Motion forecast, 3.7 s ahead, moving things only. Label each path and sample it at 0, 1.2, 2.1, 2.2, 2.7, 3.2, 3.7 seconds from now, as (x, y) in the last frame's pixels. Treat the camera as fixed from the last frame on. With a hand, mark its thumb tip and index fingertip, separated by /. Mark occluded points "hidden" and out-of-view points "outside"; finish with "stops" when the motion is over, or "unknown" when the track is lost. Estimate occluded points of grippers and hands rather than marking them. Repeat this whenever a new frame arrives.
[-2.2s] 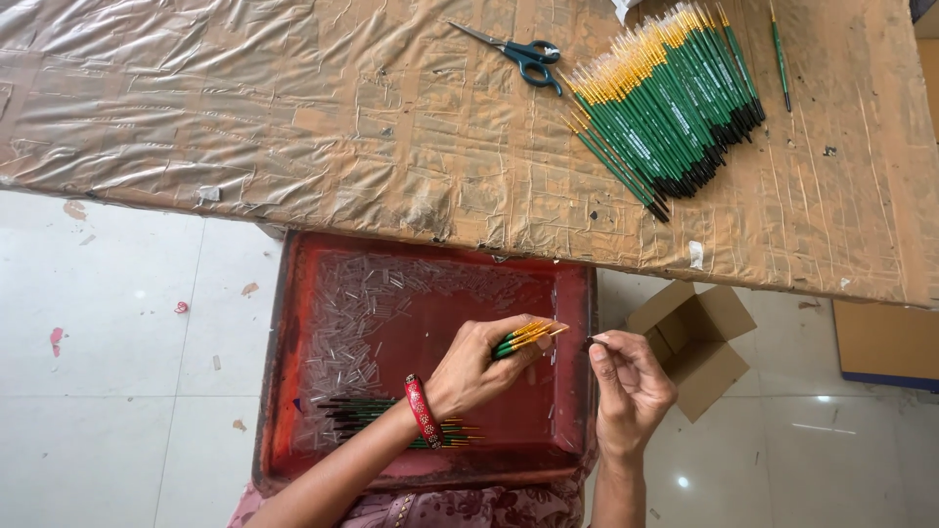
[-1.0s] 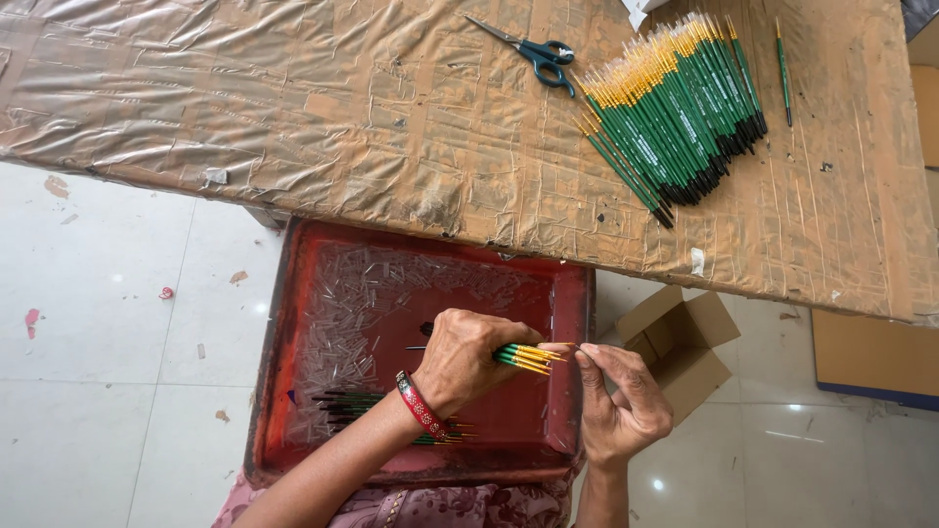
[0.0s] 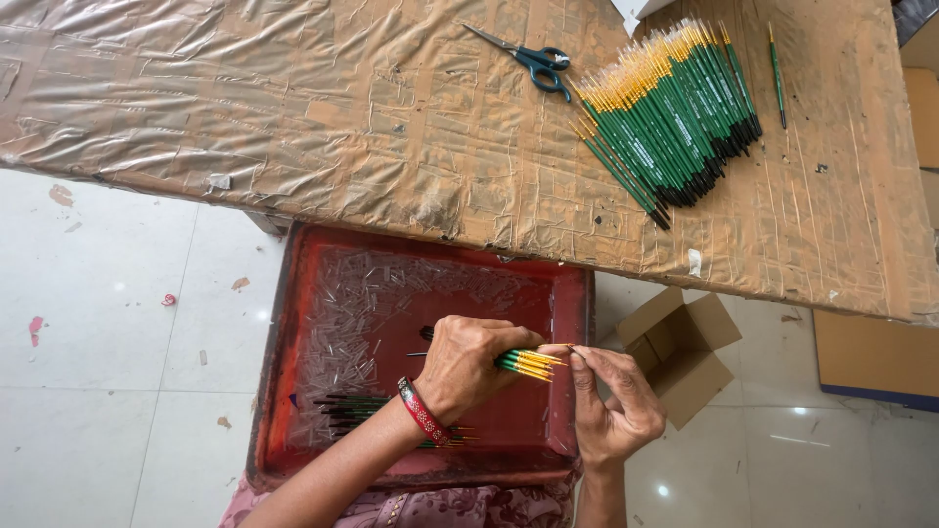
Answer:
small dark razor blade: (572, 351) hidden hidden hidden hidden (592, 345) (596, 342)
left hand: (538, 360)/(538, 341) (526, 354)/(537, 338) (538, 355)/(539, 343) (536, 355)/(540, 342) (540, 360)/(539, 336) (532, 343)/(542, 327) (558, 345)/(560, 323)
right hand: (576, 356)/(584, 350) (565, 361)/(576, 352) (579, 358)/(588, 353) (580, 357)/(588, 352) (574, 362)/(581, 352) (598, 352)/(608, 343) (606, 343)/(618, 336)

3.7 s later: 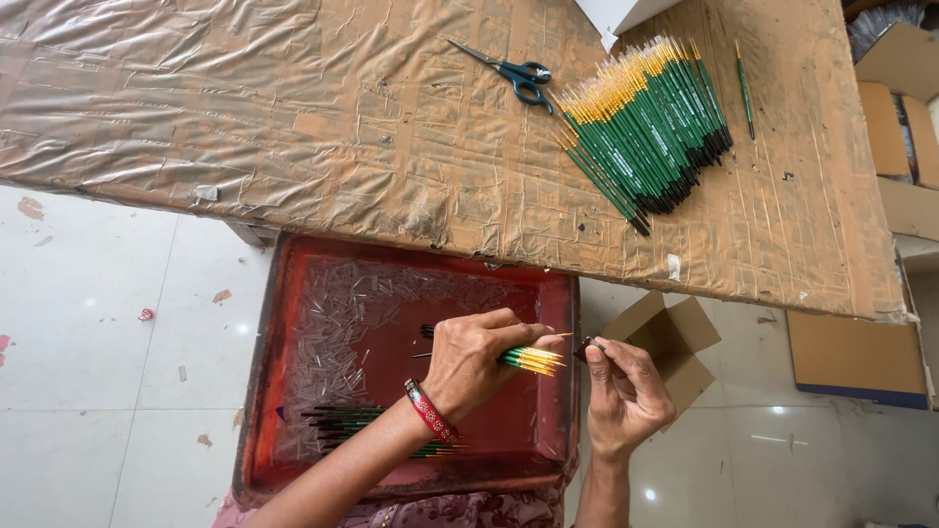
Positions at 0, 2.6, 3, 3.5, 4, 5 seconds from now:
bunch of green paintbrushes: (499, 353) (486, 412) (464, 357) (488, 350) (473, 356) (461, 359)
small dark razor blade: (584, 348) hidden outside (594, 332) (564, 350) (539, 344)
left hand: (547, 351)/(549, 329) (506, 402)/(503, 416) (493, 339)/(511, 351) (531, 342)/(532, 362) (514, 357)/(512, 336) (506, 356)/(499, 339)
right hand: (594, 348)/(605, 341) outside outside (605, 332)/(603, 314) (566, 356)/(579, 346) (545, 350)/(554, 342)

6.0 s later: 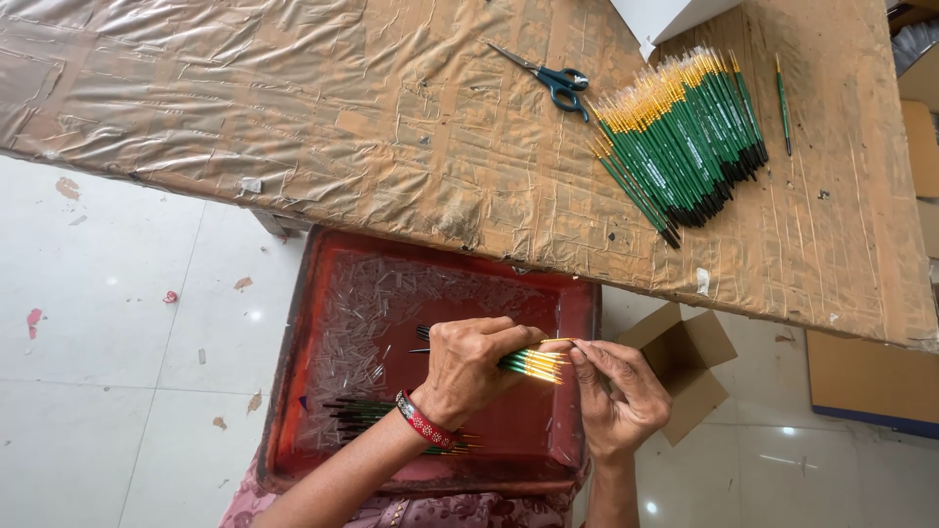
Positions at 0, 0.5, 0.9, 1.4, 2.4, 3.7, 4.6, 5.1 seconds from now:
bunch of green paintbrushes: (496, 355) (497, 361) (491, 355) (486, 355) (491, 361) (466, 350) (492, 359) (489, 362)
small dark razor blade: hidden hidden hidden (559, 344) hidden (575, 354) (578, 350) (567, 358)
left hand: (542, 357)/(537, 335) (527, 352)/(535, 333) (519, 345)/(531, 328) (522, 346)/(526, 332) (520, 358)/(526, 331) (502, 357)/(497, 352) (523, 368)/(541, 338) (535, 369)/(537, 344)
right hand: (575, 352)/(587, 341) (568, 354)/(579, 339) (559, 353)/(568, 337) (562, 347)/(576, 340) (559, 352)/(568, 338) (584, 352)/(594, 342) (578, 354)/(592, 347) (571, 359)/(584, 353)

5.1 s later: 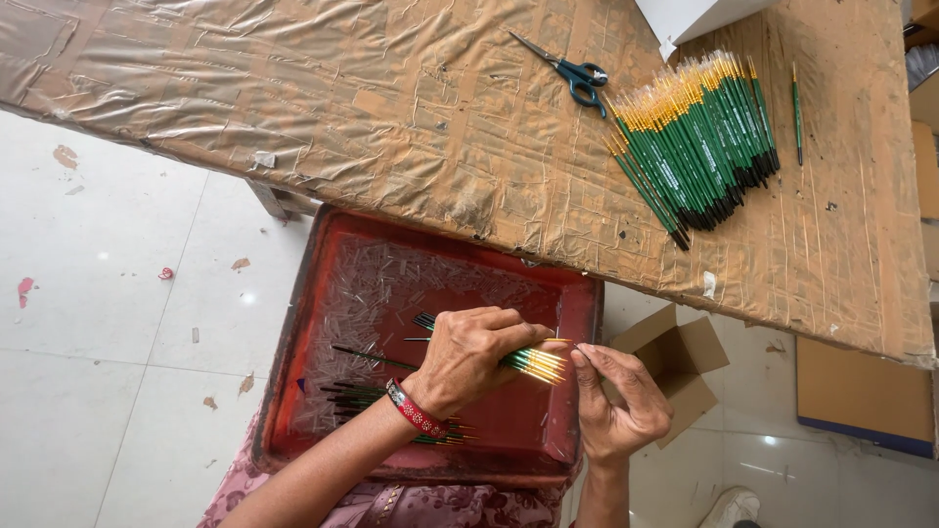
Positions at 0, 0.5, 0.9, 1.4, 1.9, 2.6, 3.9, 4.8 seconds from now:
bunch of green paintbrushes: (496, 349) (496, 351) (498, 352) (499, 356) (502, 361) (411, 364) (506, 350) (500, 356)
left hand: (542, 358)/(545, 333) (541, 362)/(547, 335) (540, 359)/(548, 336) (540, 361)/(551, 336) (536, 355)/(553, 327) (423, 361)/(417, 367) (540, 359)/(550, 342) (536, 365)/(541, 343)

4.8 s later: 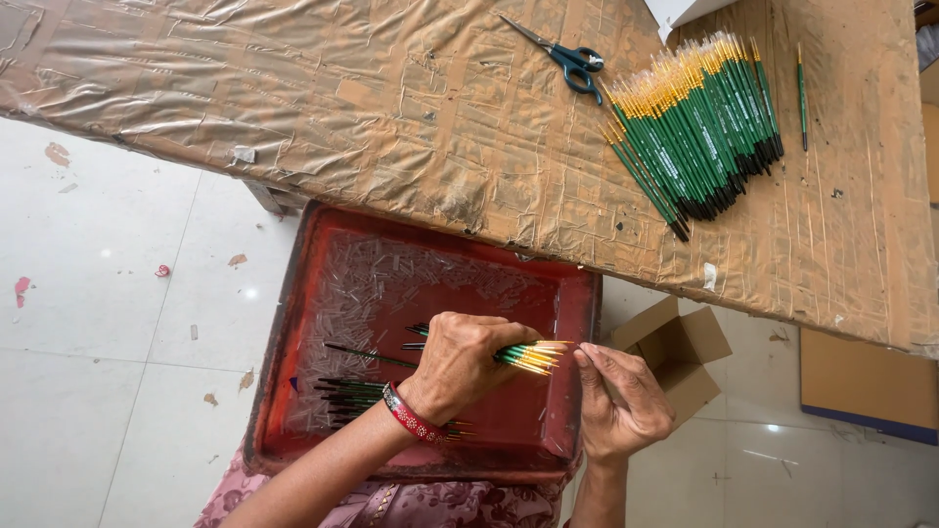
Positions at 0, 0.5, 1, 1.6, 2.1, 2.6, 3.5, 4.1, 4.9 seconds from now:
bunch of green paintbrushes: (494, 349) (494, 350) (494, 349) (494, 350) (495, 349) (497, 348) (438, 353) (451, 349) (506, 335)
left hand: (531, 358)/(536, 336) (528, 362)/(533, 338) (530, 360)/(532, 338) (533, 359)/(532, 338) (535, 356)/(535, 337) (533, 358)/(537, 331) (454, 355)/(446, 354) (496, 358)/(470, 354) (555, 344)/(546, 346)

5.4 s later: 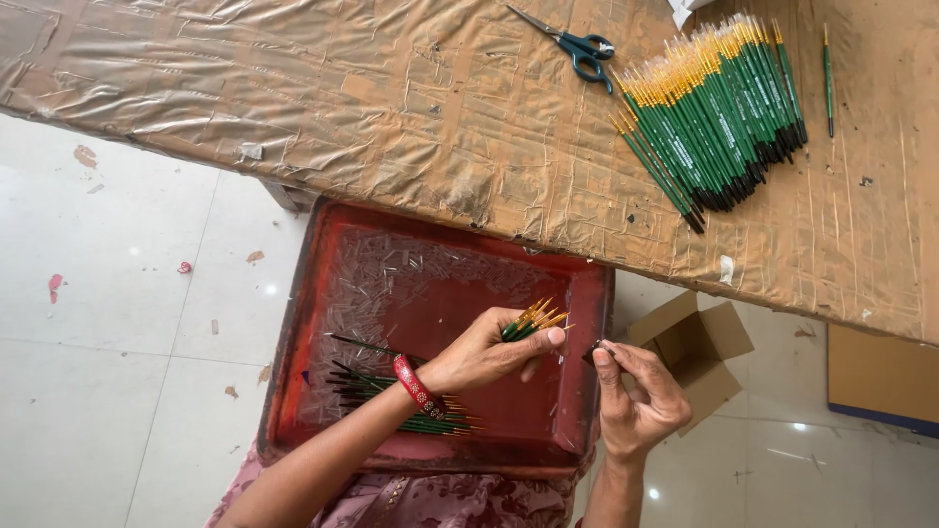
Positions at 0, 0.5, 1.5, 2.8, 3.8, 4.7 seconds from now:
bunch of green paintbrushes: (512, 333) (506, 343) (503, 348) (500, 354) stops
left hand: (558, 337)/(553, 358) (549, 343)/(555, 333) (545, 350)/(543, 335) (534, 349)/(544, 329) (547, 352)/(548, 331) (543, 352)/(548, 329)
right hand: (600, 351)/(610, 345) (591, 349)/(604, 345) (583, 347)/(595, 340) (571, 351)/(582, 339) (579, 350)/(590, 345) (573, 350)/(583, 341)

